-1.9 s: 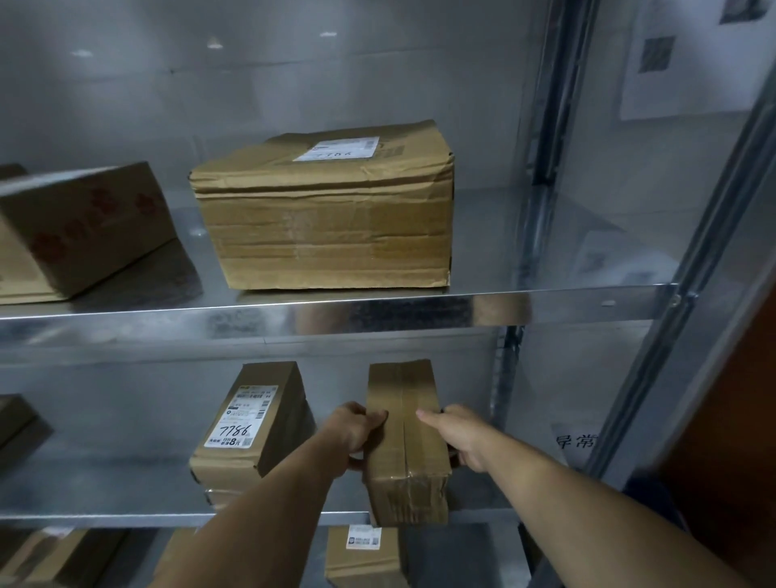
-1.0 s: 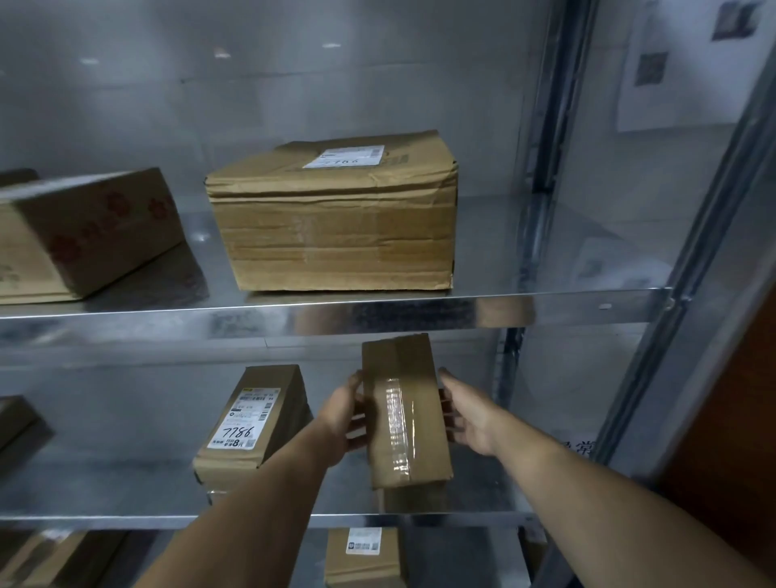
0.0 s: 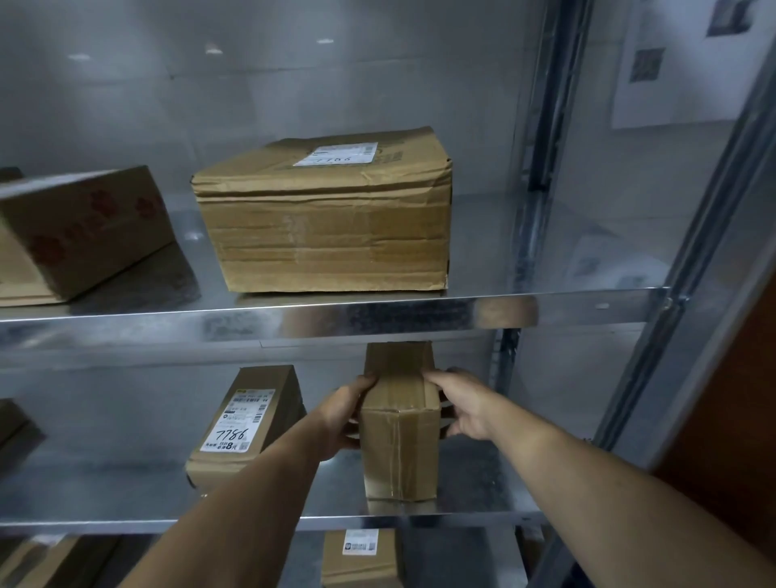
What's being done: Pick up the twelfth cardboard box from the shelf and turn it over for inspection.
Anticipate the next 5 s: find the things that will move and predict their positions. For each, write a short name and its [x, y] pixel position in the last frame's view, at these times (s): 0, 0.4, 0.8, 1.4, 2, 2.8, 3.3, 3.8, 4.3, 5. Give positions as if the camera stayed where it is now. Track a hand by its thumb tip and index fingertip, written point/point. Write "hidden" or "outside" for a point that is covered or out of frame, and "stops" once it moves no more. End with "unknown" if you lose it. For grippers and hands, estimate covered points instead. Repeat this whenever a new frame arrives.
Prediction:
small brown cardboard box: [400, 418] [397, 421] [396, 415] [404, 418] [406, 422] [416, 425] [420, 420] [413, 424] stops
left hand: [375, 376]/[380, 399] [373, 384]/[375, 403] [369, 369]/[373, 395] [359, 371]/[382, 413] [383, 408]/[381, 430] [374, 415]/[382, 437] [364, 420]/[377, 438] [365, 403]/[374, 422] [374, 410]/[373, 424] [379, 416]/[379, 430]
right hand: [417, 372]/[422, 383] [414, 379]/[420, 382] [421, 358]/[420, 376] [443, 360]/[431, 381] [418, 402]/[443, 406] [435, 407]/[441, 419] [463, 414]/[457, 392] [451, 403]/[435, 417] [443, 421]/[431, 427] [451, 420]/[443, 424]

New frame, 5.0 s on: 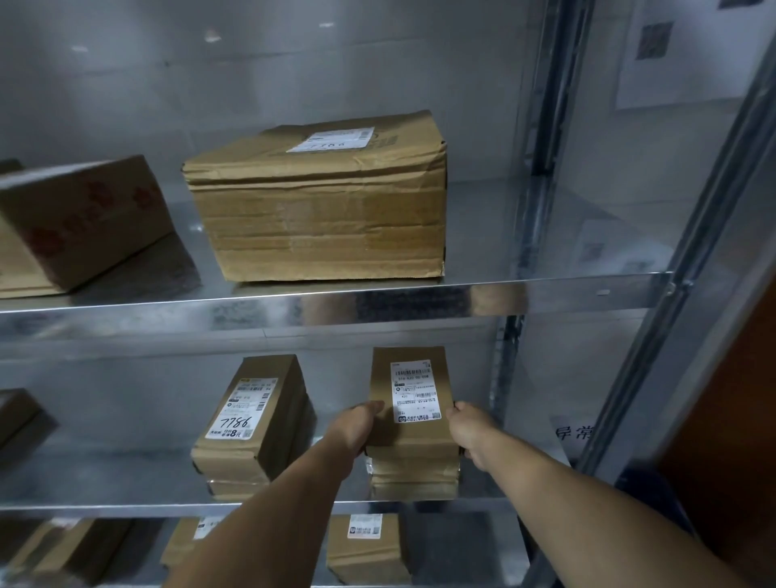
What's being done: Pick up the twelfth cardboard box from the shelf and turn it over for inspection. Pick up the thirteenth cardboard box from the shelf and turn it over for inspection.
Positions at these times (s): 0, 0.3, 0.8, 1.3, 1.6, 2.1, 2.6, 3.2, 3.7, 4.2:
small brown cardboard box: [411, 415] [394, 412] [394, 412] [394, 412] [394, 412] [394, 412] hidden hidden hidden hidden
left hand: [380, 404]/[381, 418] [344, 390]/[349, 398] [285, 402]/[293, 420] [194, 444]/[207, 452] [14, 546]/[3, 561] outside outside outside outside outside
right hand: [452, 408]/[445, 411] [412, 374]/[410, 380] [406, 417]/[412, 402] [310, 408]/[313, 403] [93, 492]/[85, 514] outside outside outside outside outside

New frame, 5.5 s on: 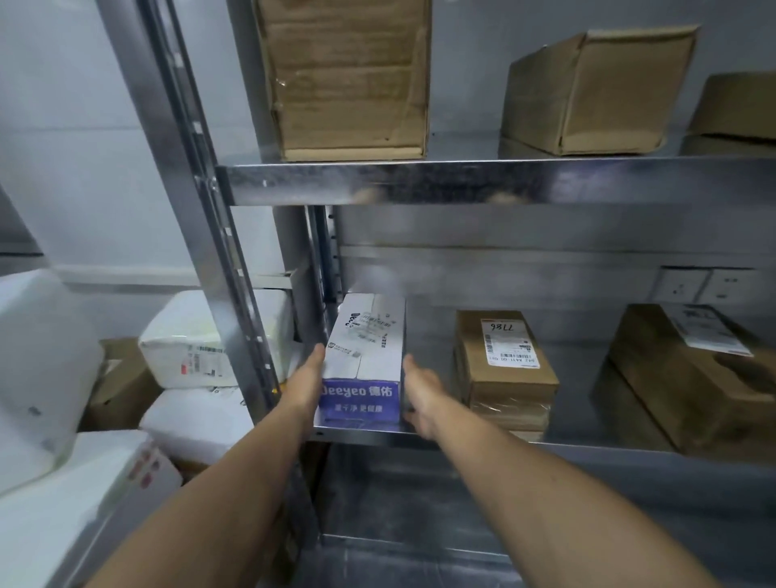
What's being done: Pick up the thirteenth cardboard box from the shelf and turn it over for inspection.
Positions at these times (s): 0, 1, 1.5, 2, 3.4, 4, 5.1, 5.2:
white and purple Deeyeo box: [365, 358] [371, 342] [379, 334] [377, 338] [379, 353] [381, 356] [376, 345] [374, 344]
left hand: [322, 346]/[338, 362] [330, 337]/[344, 346] [325, 329]/[350, 336] [336, 329]/[350, 339] [342, 334]/[363, 343] [341, 340]/[356, 349] [340, 329]/[351, 330] [345, 327]/[355, 326]
right hand: [407, 356]/[392, 376] [410, 361]/[402, 354] [425, 314]/[416, 324] [420, 328]/[420, 333] [417, 322]/[419, 331] [420, 330]/[422, 339] [424, 344]/[415, 325] [421, 346]/[412, 327]

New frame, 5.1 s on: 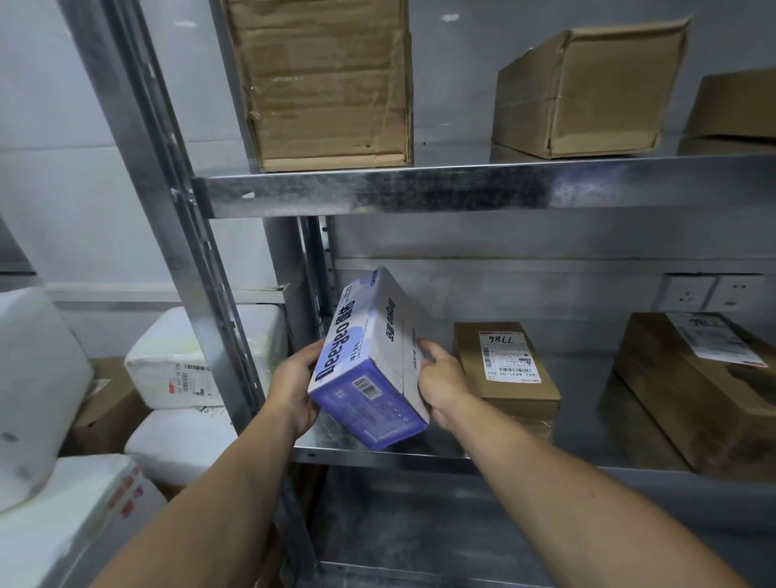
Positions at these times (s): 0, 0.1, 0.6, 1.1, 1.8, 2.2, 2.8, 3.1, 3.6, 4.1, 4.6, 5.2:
white and purple Deeyeo box: [370, 360] [367, 360] [375, 363] [379, 372] [374, 369] [376, 355] [376, 350] [375, 348] [374, 337] [367, 360] [372, 362] [372, 376]
left hand: [330, 344]/[342, 345] [335, 343]/[345, 341] [346, 333]/[359, 337] [352, 338]/[365, 340] [347, 355]/[366, 361] [332, 336]/[341, 349] [340, 323]/[353, 326] [345, 328]/[353, 330] [344, 330]/[354, 329] [340, 326]/[360, 342] [339, 327]/[348, 340] [328, 347]/[344, 365]
right hand: [419, 359]/[410, 339] [416, 360]/[406, 341] [410, 347]/[400, 352] [410, 348]/[385, 372] [403, 352]/[384, 360] [408, 340]/[394, 337] [406, 322]/[393, 332] [411, 323]/[399, 338] [411, 322]/[400, 330] [413, 319]/[404, 325] [404, 318]/[401, 331] [417, 360]/[403, 366]

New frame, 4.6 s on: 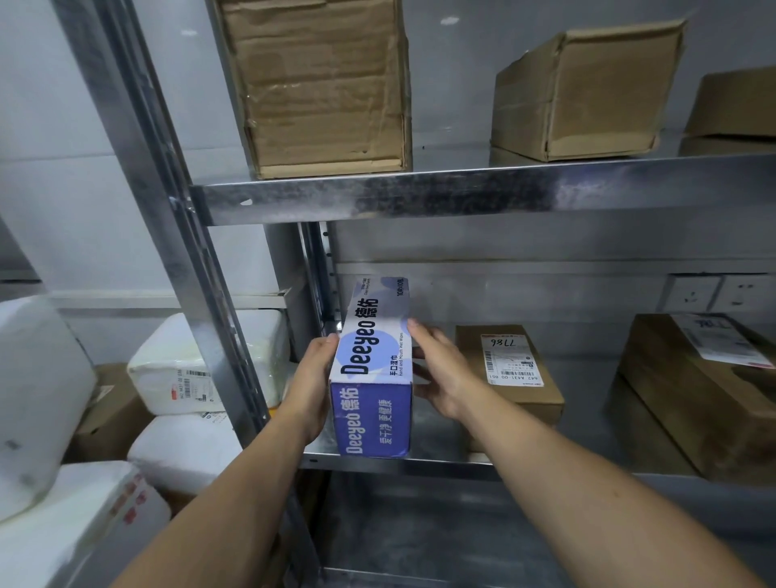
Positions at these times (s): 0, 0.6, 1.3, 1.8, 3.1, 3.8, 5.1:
white and purple Deeyeo box: [372, 366] [373, 380] [368, 399] [369, 399] [366, 358] [368, 350] [366, 347]
left hand: [339, 332]/[348, 345] [328, 352]/[344, 370] [349, 372]/[341, 374] [350, 377]/[345, 387] [324, 309]/[340, 325] [314, 281]/[337, 313] [335, 282]/[339, 298]
right hand: [404, 322]/[401, 335] [418, 364]/[404, 370] [386, 368]/[393, 382] [388, 379]/[394, 381] [413, 295]/[400, 308] [408, 270]/[398, 303] [383, 285]/[391, 304]

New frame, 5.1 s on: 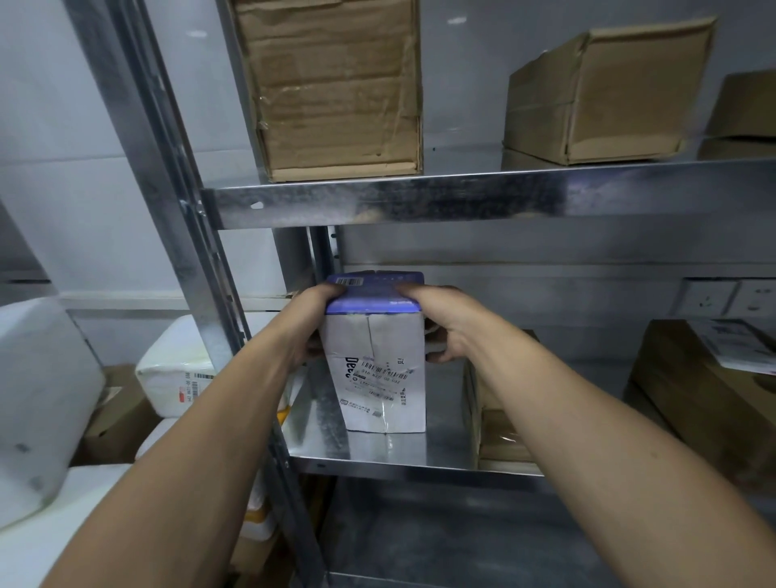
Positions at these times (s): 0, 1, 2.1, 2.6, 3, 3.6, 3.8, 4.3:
white and purple Deeyeo box: [376, 352] [380, 396] [385, 395] [382, 393] [374, 391] [375, 399] stops
left hand: [345, 285]/[348, 301] [360, 381]/[344, 383] [336, 373]/[352, 393] [345, 381]/[354, 397] [348, 364]/[355, 375] [365, 366]/[353, 372] [367, 369]/[363, 379] [367, 373]/[365, 381]
right hand: [393, 289]/[402, 309] [390, 387]/[397, 388] [401, 388]/[401, 392] [411, 391]/[424, 368] [396, 379]/[392, 371] [380, 368]/[385, 390] [380, 372]/[385, 387] [382, 375]/[384, 381]

